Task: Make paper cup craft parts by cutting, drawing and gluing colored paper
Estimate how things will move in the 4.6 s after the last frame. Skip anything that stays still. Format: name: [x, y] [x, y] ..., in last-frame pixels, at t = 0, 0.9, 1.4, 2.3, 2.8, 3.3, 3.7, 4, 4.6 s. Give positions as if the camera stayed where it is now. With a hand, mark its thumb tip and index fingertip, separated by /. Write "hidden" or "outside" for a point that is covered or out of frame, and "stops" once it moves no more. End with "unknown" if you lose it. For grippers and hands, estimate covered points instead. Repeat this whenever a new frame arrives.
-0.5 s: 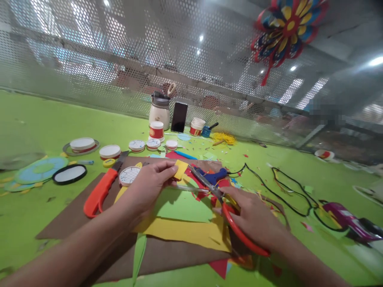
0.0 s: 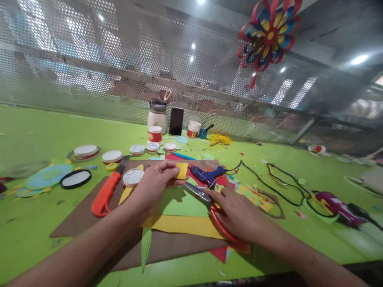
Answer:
small yellow paper piece: [181, 171] [199, 184] [200, 182] [198, 184] [197, 184] stops
left hand: [184, 168]/[181, 169] [200, 187]/[194, 193] [205, 190]/[198, 186] [206, 191]/[201, 197] [203, 190]/[201, 200] [202, 188]/[200, 198] [205, 186]/[204, 192] [204, 188]/[203, 194] [204, 189]/[199, 195]
right hand: [217, 208]/[210, 196] [201, 189]/[209, 199] [204, 188]/[210, 196] [201, 193]/[204, 200] [199, 199]/[201, 204] [201, 205]/[195, 197] [203, 188]/[201, 189] [201, 190]/[203, 196] [201, 192]/[202, 194]

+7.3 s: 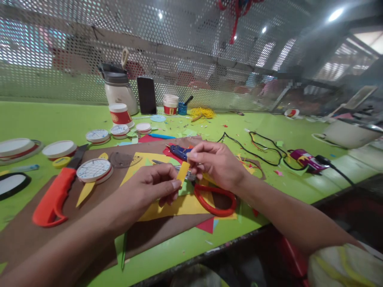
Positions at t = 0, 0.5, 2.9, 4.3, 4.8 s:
scissors with red and yellow handles: [196, 186] [196, 186] [195, 183] [186, 177] [185, 177]
small yellow paper piece: [183, 172] [174, 169] [157, 160] [127, 140] [129, 142]
left hand: [186, 182]/[177, 189] [172, 175]/[170, 181] [162, 160]/[163, 152] [128, 135]/[132, 141] [131, 140]/[131, 146]
right hand: [187, 157]/[191, 161] [180, 167]/[187, 171] [219, 193]/[206, 181] [177, 196]/[175, 173] [174, 194]/[174, 173]

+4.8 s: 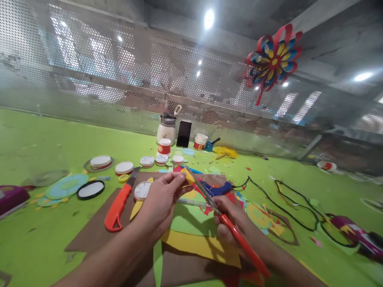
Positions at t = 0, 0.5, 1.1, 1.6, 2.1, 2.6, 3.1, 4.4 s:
scissors with red and yellow handles: [219, 214] [218, 214] [219, 213] [218, 215] [220, 213] [226, 202] [225, 201] [224, 218]
small yellow paper piece: [187, 175] [187, 176] [187, 177] [187, 178] [188, 177] [188, 175] [203, 192] [190, 179]
left hand: [189, 175]/[188, 178] [189, 174]/[187, 179] [190, 174]/[187, 180] [190, 175]/[187, 180] [190, 175]/[187, 179] [192, 176]/[187, 174] [205, 190]/[204, 193] [189, 178]/[182, 180]
right hand: [213, 228]/[210, 207] [212, 227]/[209, 211] [211, 229]/[211, 211] [211, 226]/[210, 212] [211, 219]/[212, 211] [224, 204]/[221, 211] [214, 207]/[213, 198] [218, 221]/[212, 216]

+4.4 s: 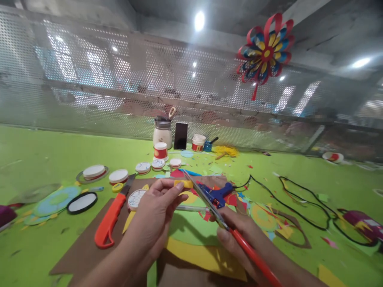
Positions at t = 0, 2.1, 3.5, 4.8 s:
scissors with red and yellow handles: [224, 225] [232, 227] [237, 230] [231, 226]
small yellow paper piece: [184, 184] [187, 192] [187, 194] [182, 191]
left hand: [183, 184]/[175, 187] [195, 192]/[181, 167] [194, 195]/[183, 167] [189, 188]/[187, 183]
right hand: [216, 229]/[211, 223] [226, 239]/[215, 228] [226, 246]/[215, 230] [226, 237]/[216, 229]

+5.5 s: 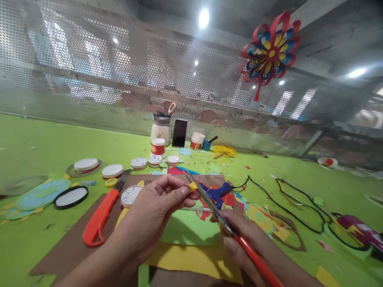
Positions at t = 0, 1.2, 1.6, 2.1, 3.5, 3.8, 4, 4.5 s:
scissors with red and yellow handles: [227, 229] [228, 229] [228, 228] [236, 201] [234, 223] [231, 224] [223, 222] [217, 222]
small yellow paper piece: [192, 187] [192, 189] [193, 189] [208, 214] [175, 173] stops
left hand: [194, 188]/[186, 191] [193, 189]/[184, 193] [192, 189]/[184, 193] [210, 214]/[209, 216] [180, 174]/[178, 179] [180, 172]/[179, 177] [182, 172]/[180, 177] [182, 174]/[178, 180]
right hand: [221, 240]/[211, 229] [221, 238]/[210, 226] [221, 234]/[213, 228] [226, 219]/[220, 203] [227, 236]/[224, 234] [226, 233]/[215, 226] [219, 234]/[208, 227] [214, 232]/[203, 229]

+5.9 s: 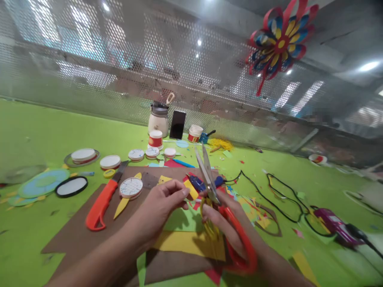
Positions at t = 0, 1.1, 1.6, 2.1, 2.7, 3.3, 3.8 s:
scissors with red and yellow handles: [214, 198] [219, 195] [219, 192] [214, 202] [208, 215] stops
small yellow paper piece: [191, 189] [198, 203] [202, 206] [187, 187] [180, 181] stops
left hand: [193, 190]/[189, 196] [203, 207]/[202, 201] [208, 213]/[211, 208] [190, 185]/[188, 191] [184, 179]/[181, 185] stops
right hand: [206, 207]/[201, 199] [207, 206]/[206, 191] [209, 208]/[203, 195] unknown

